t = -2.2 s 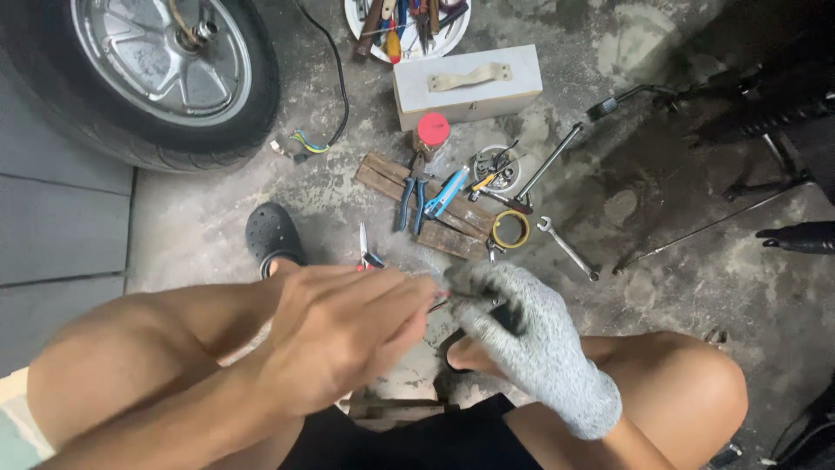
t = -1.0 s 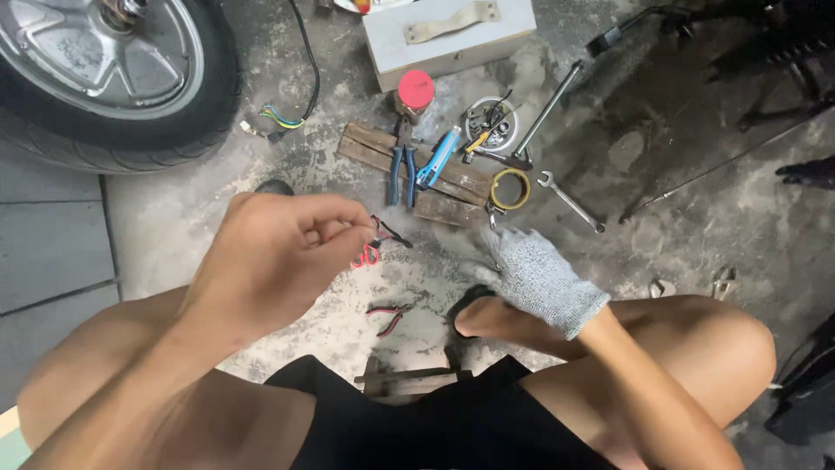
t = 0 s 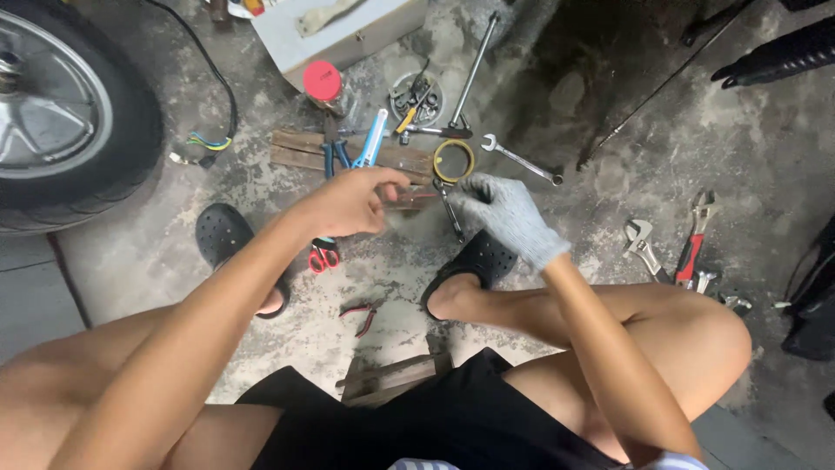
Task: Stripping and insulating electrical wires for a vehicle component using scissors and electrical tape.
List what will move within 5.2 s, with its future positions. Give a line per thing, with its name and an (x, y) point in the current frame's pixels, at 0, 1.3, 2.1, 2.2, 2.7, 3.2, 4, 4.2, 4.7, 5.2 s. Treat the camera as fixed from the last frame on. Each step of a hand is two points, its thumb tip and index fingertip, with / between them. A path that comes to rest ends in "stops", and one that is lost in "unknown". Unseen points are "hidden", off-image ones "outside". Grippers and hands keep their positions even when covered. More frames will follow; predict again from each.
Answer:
small black module with red and black wires: (415, 197) (364, 201) stops
roll of black electrical tape: (322, 243) (322, 243) (298, 234) (286, 227) (226, 339) (263, 396) (310, 401) (311, 391) (313, 387) (300, 362)
left hand: (388, 232)/(410, 189) (296, 270)/(288, 259) (282, 244)/(291, 237) (271, 238)/(278, 221) (156, 345)/(122, 334) (225, 398)/(167, 366) (287, 432)/(214, 399) (285, 433)/(215, 392) (308, 467)/(227, 405) (293, 414)/(247, 365)
right hand: (453, 202)/(459, 190) (465, 195)/(468, 193) (306, 252)/(305, 232) (294, 250)/(292, 223) (288, 382)/(269, 312) (262, 399)/(293, 319) (334, 367)/(354, 329) (319, 359)/(341, 316) (371, 347)/(372, 319) (340, 377)/(349, 333)

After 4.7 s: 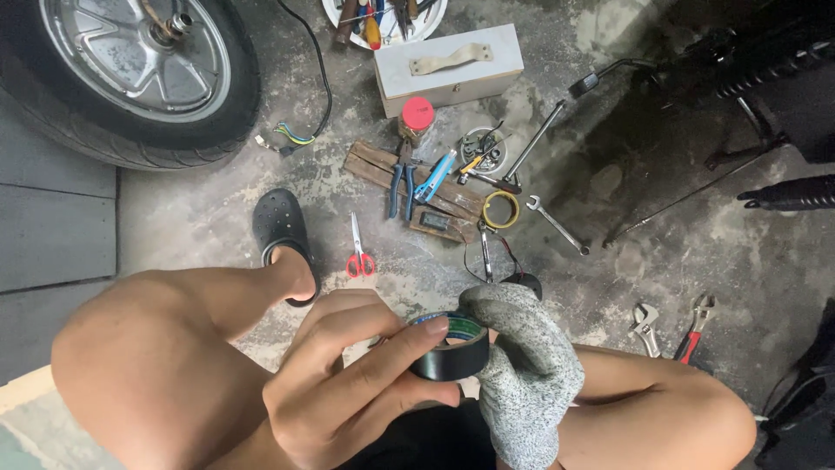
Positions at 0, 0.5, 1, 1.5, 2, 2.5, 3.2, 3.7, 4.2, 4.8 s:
roll of black electrical tape: (449, 346) (445, 320) (450, 310) (450, 311) (444, 313) (449, 306) (452, 307) (444, 314) (449, 312) (441, 318)
left hand: (458, 406)/(429, 324) (437, 362)/(416, 305) (432, 342)/(426, 302) (433, 337)/(423, 312) (420, 331)/(417, 312) (430, 325)/(425, 301) (425, 316)/(427, 291) (424, 320)/(420, 298) (427, 318)/(424, 284) (412, 321)/(411, 277)
right hand: (474, 334)/(481, 309) (456, 349)/(477, 311) (455, 347)/(451, 304) (466, 342)/(459, 320) (454, 340)/(452, 320) (457, 332)/(459, 309) (461, 331)/(463, 308) (448, 340)/(450, 315) (455, 339)/(456, 322) (440, 351)/(443, 321)

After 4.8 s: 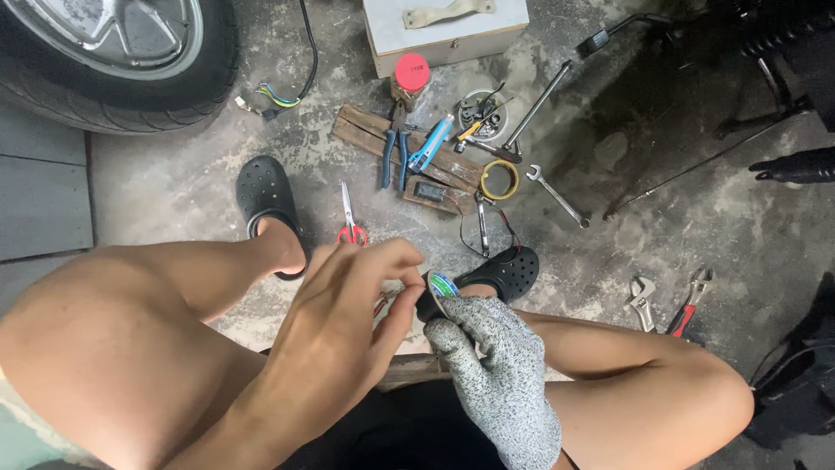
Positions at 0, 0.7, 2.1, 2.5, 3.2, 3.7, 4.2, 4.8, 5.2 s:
roll of black electrical tape: (437, 296) (432, 305) (439, 329) (444, 331) (465, 321) (473, 319) (463, 314) (447, 325) (444, 326)
red-handled scissors: (350, 222) (350, 222) (350, 222) (350, 222) (355, 220) (354, 228) (333, 305) (359, 305) (362, 296)
left hand: (408, 302)/(407, 256) (400, 293)/(361, 253) (411, 279)/(382, 241) (417, 275)/(403, 242) (351, 235)/(350, 236) (361, 245)/(343, 240) (294, 343)/(338, 294) (306, 345)/(342, 305) (306, 329)/(348, 301)
right hand: (436, 330)/(440, 299) (426, 343)/(437, 320) (439, 359)/(440, 305) (446, 357)/(447, 302) (468, 343)/(479, 290) (474, 339)/(489, 282) (462, 345)/(480, 283) (441, 355)/(461, 287) (435, 352)/(456, 288)

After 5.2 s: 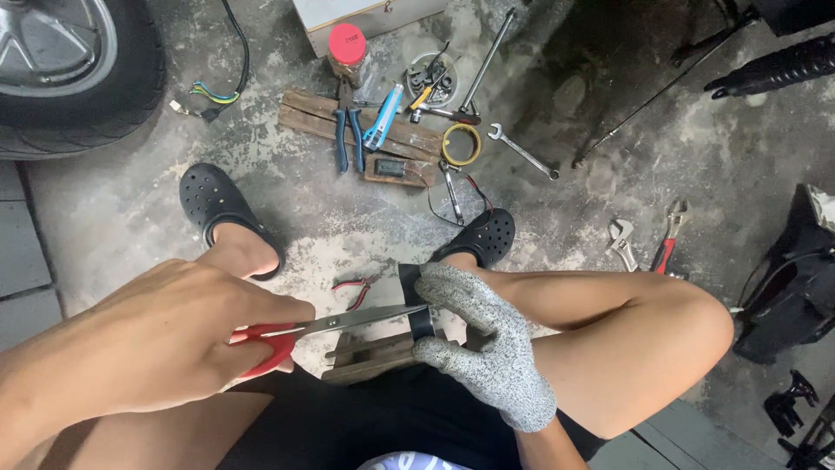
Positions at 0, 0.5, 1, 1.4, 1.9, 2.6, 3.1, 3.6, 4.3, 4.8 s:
roll of black electrical tape: (421, 322) (420, 306) (411, 309) (406, 311) (415, 291) (398, 306) (380, 317) (360, 299) (349, 224) (361, 228)
red-handled scissors: (316, 326) (309, 326) (312, 331) (313, 328) (258, 289) (317, 235) stops
cut strip of black tape: hidden hidden hidden hidden (420, 256) (411, 263) (383, 274) (358, 260) (312, 258) (286, 257)
left hand: (271, 358)/(314, 317) (277, 367)/(300, 334) (271, 367)/(287, 348) (272, 372)/(296, 337) (256, 301)/(253, 305) (353, 209)/(361, 212) (363, 254)/(366, 248) (348, 241)/(345, 239) (223, 275)/(224, 273) (268, 261)/(273, 259)
right hand: (416, 353)/(428, 281) (421, 346)/(435, 271) (413, 351)/(427, 274) (409, 354)/(420, 281) (421, 335)/(436, 259) (425, 349)/(428, 262) (403, 360)/(405, 274) (382, 347)/(382, 285) (357, 245)/(364, 216) (428, 200)/(437, 198)

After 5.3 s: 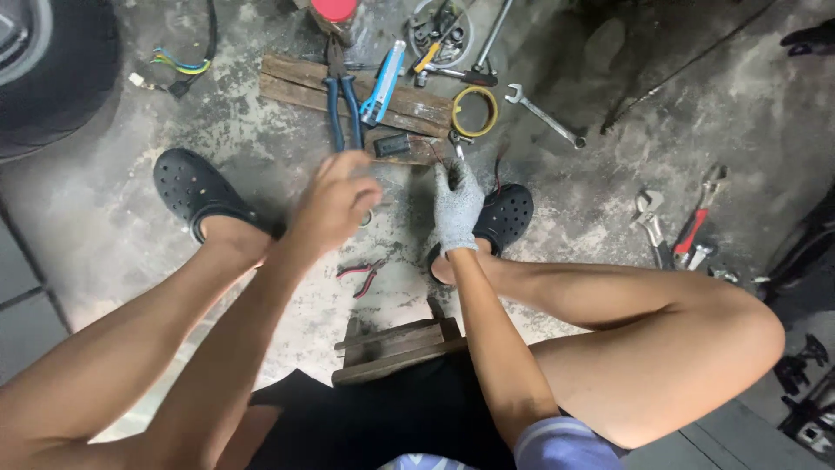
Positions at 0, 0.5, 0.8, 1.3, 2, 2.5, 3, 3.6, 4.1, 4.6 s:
small black module with red and black wires: (394, 145) (406, 151) (427, 132) hidden hidden hidden hidden hidden hidden hidden
cut strip of black tape: hidden hidden hidden hidden (440, 350) (436, 337) (454, 338) (494, 338) (570, 407) (598, 452)
left hand: (377, 200)/(377, 194) (391, 179)/(398, 171) (408, 145)/(408, 138) (426, 357)/(439, 344) (414, 358)/(414, 348) (409, 344)/(410, 333) (371, 399)/(383, 387) (477, 324)/(458, 297) (552, 398)/(538, 357) (577, 451)/(573, 423)
right hand: (439, 168)/(447, 166) (430, 168)/(440, 164) (446, 122)/(454, 107) (527, 306)/(539, 225) (519, 314)/(527, 264) (514, 285)/(526, 226) (522, 277)/(509, 245) (533, 313)/(539, 247) (566, 327)/(564, 242) (573, 352)/(527, 282)

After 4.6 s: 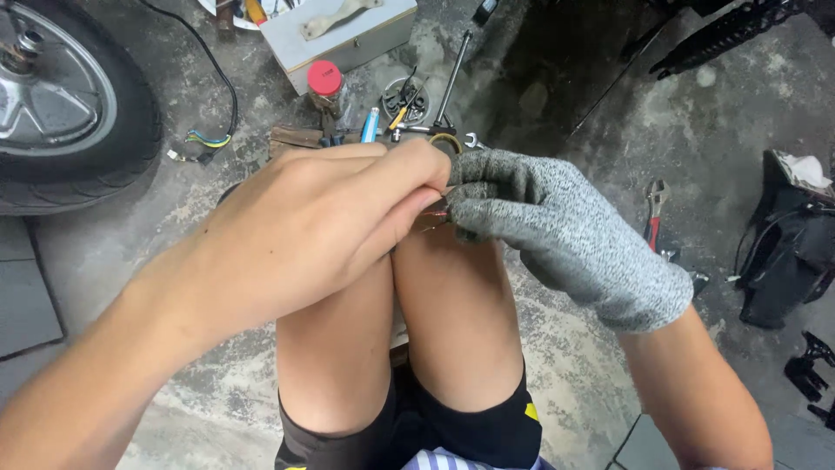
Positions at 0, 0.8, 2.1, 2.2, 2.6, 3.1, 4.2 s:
small black module with red and black wires: (436, 219) (444, 223) hidden hidden (442, 217) (446, 224) (387, 245)
cut strip of black tape: (440, 204) (451, 214) (459, 207) (449, 204) (445, 197) (450, 208) hidden
left hand: (431, 208)/(420, 184) (432, 224)/(420, 201) (437, 213)/(462, 165) (445, 192)/(471, 156) (447, 186)/(482, 136) (446, 197)/(466, 158) (440, 226)/(441, 193)
right hand: (455, 208)/(434, 191) (464, 198)/(446, 200) (476, 197)/(461, 213) (471, 199)/(450, 206) (471, 205)/(447, 212) (482, 210)/(459, 220) (493, 271)/(444, 236)

